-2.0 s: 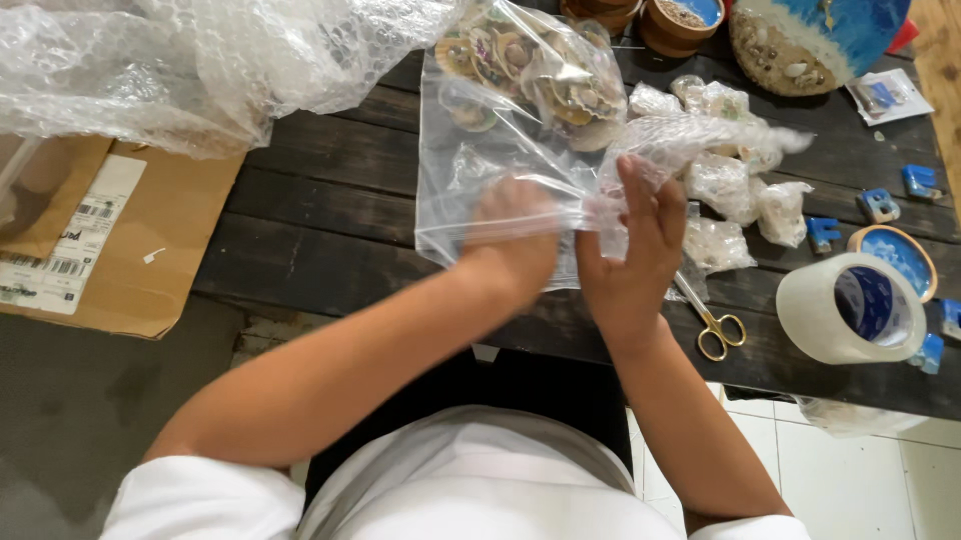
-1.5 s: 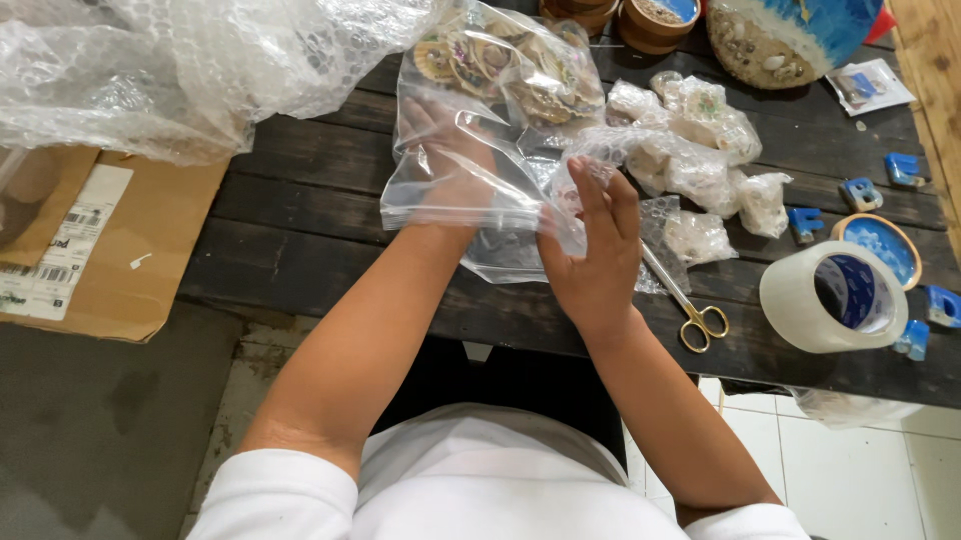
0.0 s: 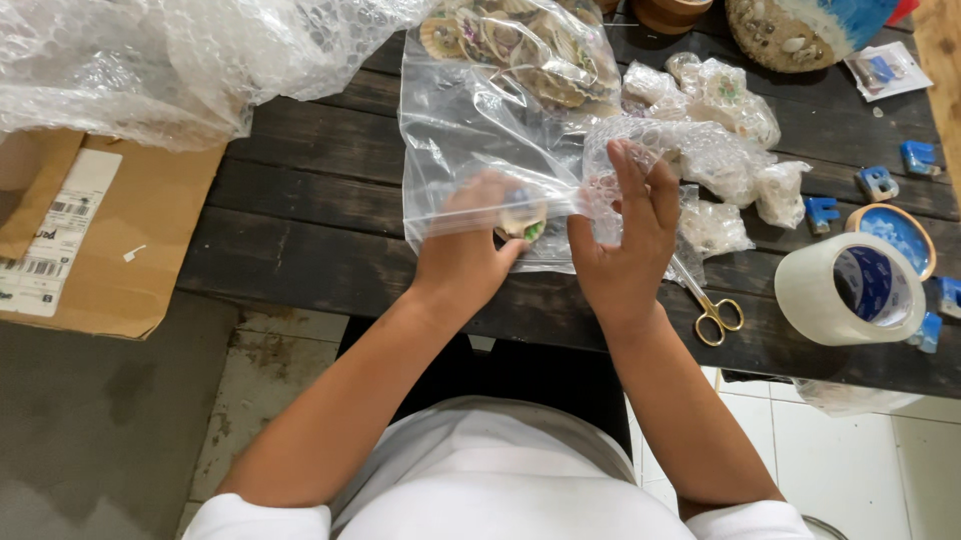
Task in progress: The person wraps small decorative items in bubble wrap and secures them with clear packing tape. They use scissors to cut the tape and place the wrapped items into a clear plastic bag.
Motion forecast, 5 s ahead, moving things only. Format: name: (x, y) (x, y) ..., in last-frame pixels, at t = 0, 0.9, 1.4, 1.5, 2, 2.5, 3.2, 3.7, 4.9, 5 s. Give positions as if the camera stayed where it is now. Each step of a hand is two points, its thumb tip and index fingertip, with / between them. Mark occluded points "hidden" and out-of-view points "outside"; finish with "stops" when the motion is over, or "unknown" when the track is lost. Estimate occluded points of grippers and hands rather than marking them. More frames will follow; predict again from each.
shell ornament with blue decoration: (518, 207) (518, 305) (501, 258) (504, 263) (549, 261) (492, 299) (522, 311) (538, 306) (579, 281) (584, 275)
shell ornament with green decoration: (527, 228) (513, 213) stops
small bubble wrap piece: (668, 158) (609, 135) (492, 271) (484, 277) (484, 277) (479, 325) (500, 334) (533, 317) (587, 293) (590, 290)
small bubble wrap piece: hidden (615, 117) (604, 213) stops
left hand: (528, 243)/(515, 186) (486, 331)/(494, 340) (469, 288)/(474, 285) (473, 290)/(478, 288) (418, 278)/(389, 255) (475, 331)/(491, 347) (497, 345)/(516, 367) (516, 347)/(537, 335) (587, 288)/(580, 272) (592, 277)/(589, 260)
right hand: (583, 195)/(615, 145) (578, 221)/(603, 208) (531, 323)/(513, 303) (533, 322)/(531, 301) (551, 282)/(567, 241) (510, 303)/(502, 309) (536, 320)/(549, 284) (547, 314)/(553, 291) (593, 293)/(596, 278) (599, 282)/(601, 264)

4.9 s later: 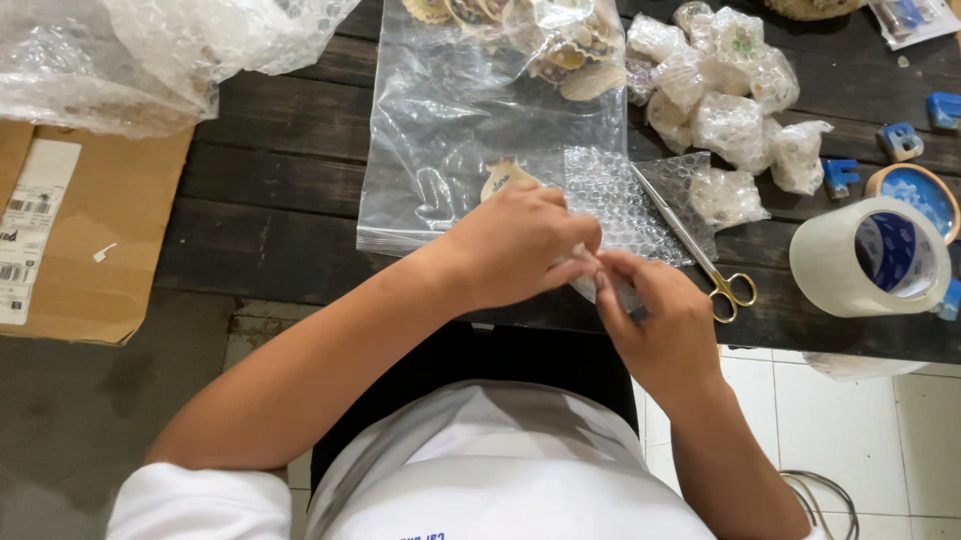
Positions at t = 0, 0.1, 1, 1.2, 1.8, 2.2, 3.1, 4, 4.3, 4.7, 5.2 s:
shell ornament with blue decoration: (583, 261) (588, 254) (563, 256) (560, 257) (550, 276) (566, 215) (554, 251) (553, 251) (549, 244) (547, 242) (540, 244)
small bubble wrap piece: (592, 273) (594, 269) (569, 259) (565, 260) (562, 280) (583, 206) (554, 263) (556, 251) (551, 242) (547, 247) (544, 249)
left hand: (591, 268)/(583, 251) (596, 255)/(592, 237) (566, 219)/(566, 203) (559, 216)/(553, 215) (539, 306)/(542, 266) (558, 231)/(571, 241) (538, 280)/(547, 274) (540, 274)/(526, 268) (548, 289)/(539, 273) (537, 280)/(534, 261) (520, 293)/(539, 258)
right hand: (598, 273)/(601, 257) (604, 261)/(606, 243) (571, 285)/(576, 240) (570, 287)/(571, 243) (556, 296)/(562, 262) (637, 261)/(636, 218) (573, 281)/(565, 275) (568, 281)/(582, 270) (561, 278)/(566, 269) (550, 299)/(559, 254) (593, 276)/(596, 245)

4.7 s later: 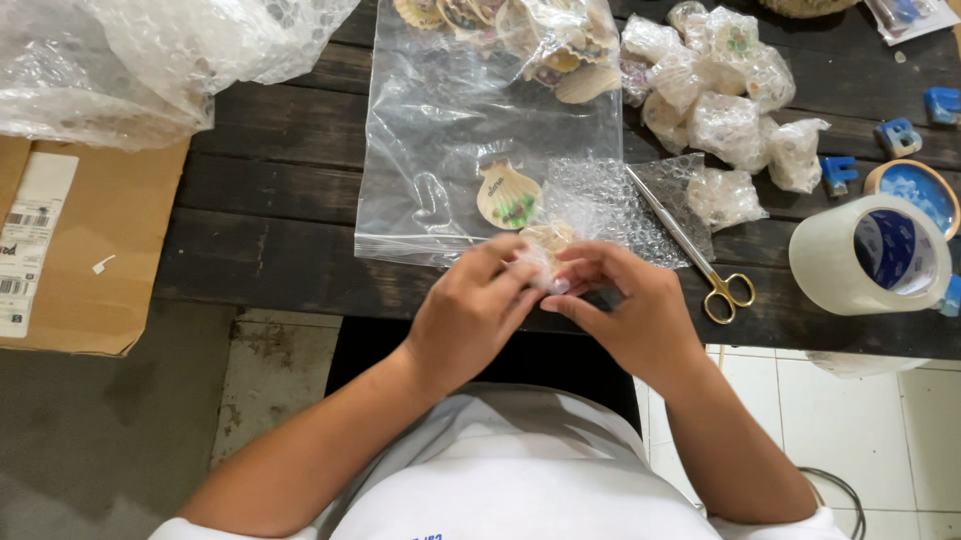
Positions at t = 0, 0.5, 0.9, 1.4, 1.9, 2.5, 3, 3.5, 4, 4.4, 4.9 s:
shell ornament with blue decoration: (547, 247) (540, 249) (542, 251) (541, 260) (540, 256) (539, 253) (543, 252) (541, 248) (537, 240) (546, 249) (533, 263)
left hand: (538, 286)/(534, 267) (521, 298)/(539, 264) (531, 273)/(538, 273) (532, 268)/(547, 256) (538, 267)/(538, 267) (503, 313)/(539, 282) (505, 340)/(530, 284) (526, 272)/(528, 247) (543, 281)/(548, 260) (533, 300)/(547, 259) (525, 301)/(520, 277)
right hand: (551, 304)/(559, 259) (593, 281)/(596, 250) (568, 275)/(587, 240) (563, 264)/(587, 235) (569, 313)/(581, 286) (536, 331)/(554, 289) (546, 305)/(545, 291) (555, 267)/(561, 243) (557, 254)/(565, 228) (587, 265)/(572, 236) (555, 292)/(553, 282)

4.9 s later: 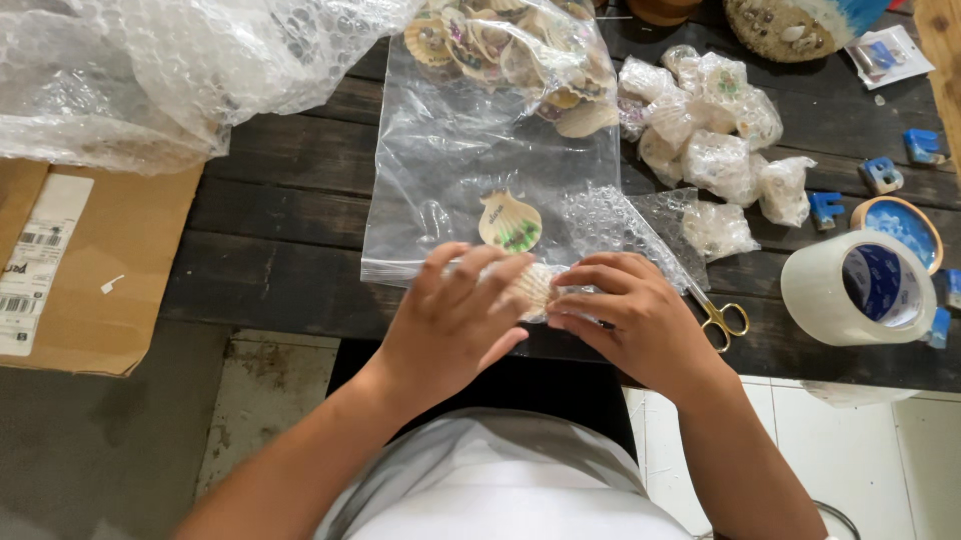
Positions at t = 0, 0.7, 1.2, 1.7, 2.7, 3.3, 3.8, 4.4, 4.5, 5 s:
shell ornament with blue decoration: (532, 289) (547, 287) (545, 283) (543, 280) (527, 276) (520, 292) (516, 298) (502, 304) stops
small bubble wrap piece: (541, 289) (558, 287) (556, 278) (555, 276) (532, 276) (520, 295) (518, 305) (504, 319) (503, 315) (512, 306)
left hand: (523, 327)/(519, 303) (530, 311)/(522, 300) (532, 310)/(530, 299) (533, 303)/(531, 295) (537, 301)/(530, 294) (520, 321)/(532, 306) (498, 349)/(515, 308) (487, 371)/(487, 340) (508, 375)/(490, 338) (481, 336)/(486, 326)
right hand: (552, 318)/(551, 309) (576, 301)/(586, 277) (574, 288)/(574, 245) (589, 326)/(571, 239) (547, 318)/(552, 244) (520, 350)/(534, 257) (530, 332)/(534, 277) (540, 339)/(524, 283) (532, 335)/(520, 284) (529, 313)/(525, 274)

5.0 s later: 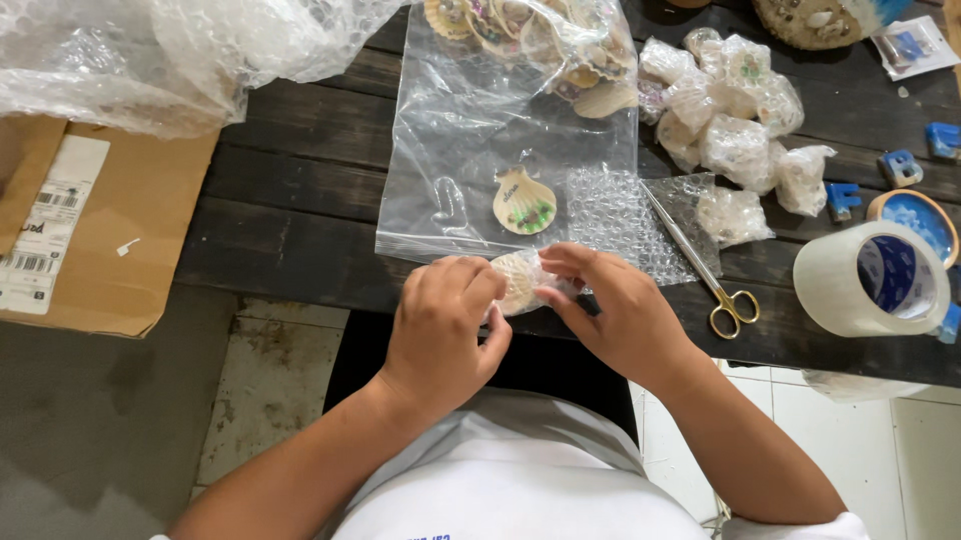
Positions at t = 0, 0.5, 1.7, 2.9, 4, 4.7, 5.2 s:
small bubble wrap piece: (526, 282) (527, 279) (535, 265) (526, 281) (526, 267) stops
left hand: (493, 311)/(499, 301) (486, 312)/(509, 304) (518, 297)/(507, 290) (520, 317)/(519, 301) (513, 304)/(504, 279) stops
right hand: (542, 290)/(540, 250) (541, 324)/(545, 306) (532, 303)/(529, 299) (535, 321)/(537, 303) (534, 300)/(527, 286) (557, 280)/(562, 233) (544, 274)/(546, 254)

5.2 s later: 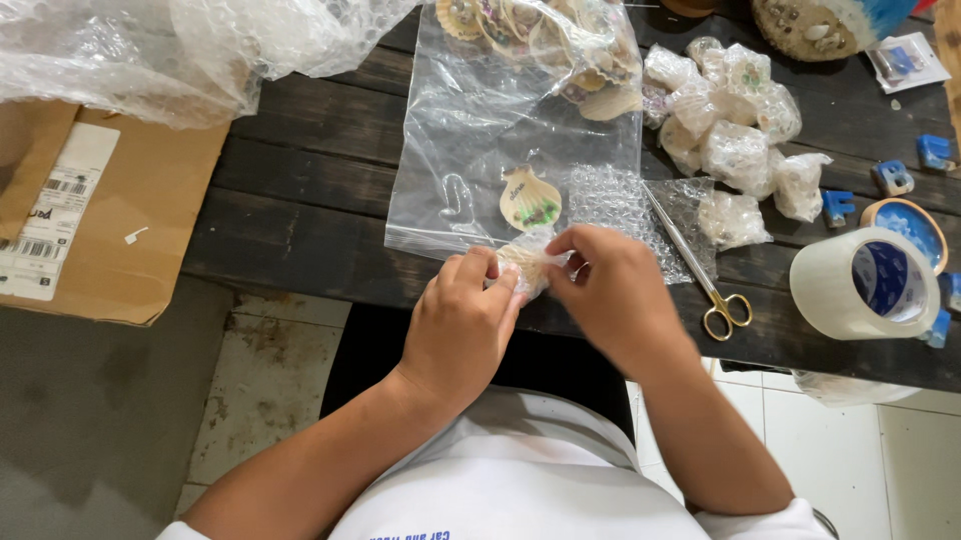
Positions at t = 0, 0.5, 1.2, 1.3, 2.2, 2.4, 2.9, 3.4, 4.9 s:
roll of clear packing tape: (865, 283) (865, 283) (865, 283) (865, 283) (865, 283) (865, 283) (892, 279) (860, 260) (652, 311)
left hand: (516, 299)/(511, 280) (509, 302)/(515, 276) (510, 290)/(530, 229) (508, 290)/(531, 248) (541, 297)/(531, 258) (540, 290)/(528, 241) (536, 287)/(533, 257) (523, 270)/(516, 235) (541, 288)/(536, 238)
right hand: (550, 272)/(552, 253) (520, 300)/(525, 260) (534, 288)/(521, 267) (537, 288)/(536, 258) (541, 283)/(541, 239) (543, 282)/(565, 228) (696, 256)/(724, 227) (815, 320)/(856, 284) (701, 318)/(705, 247)

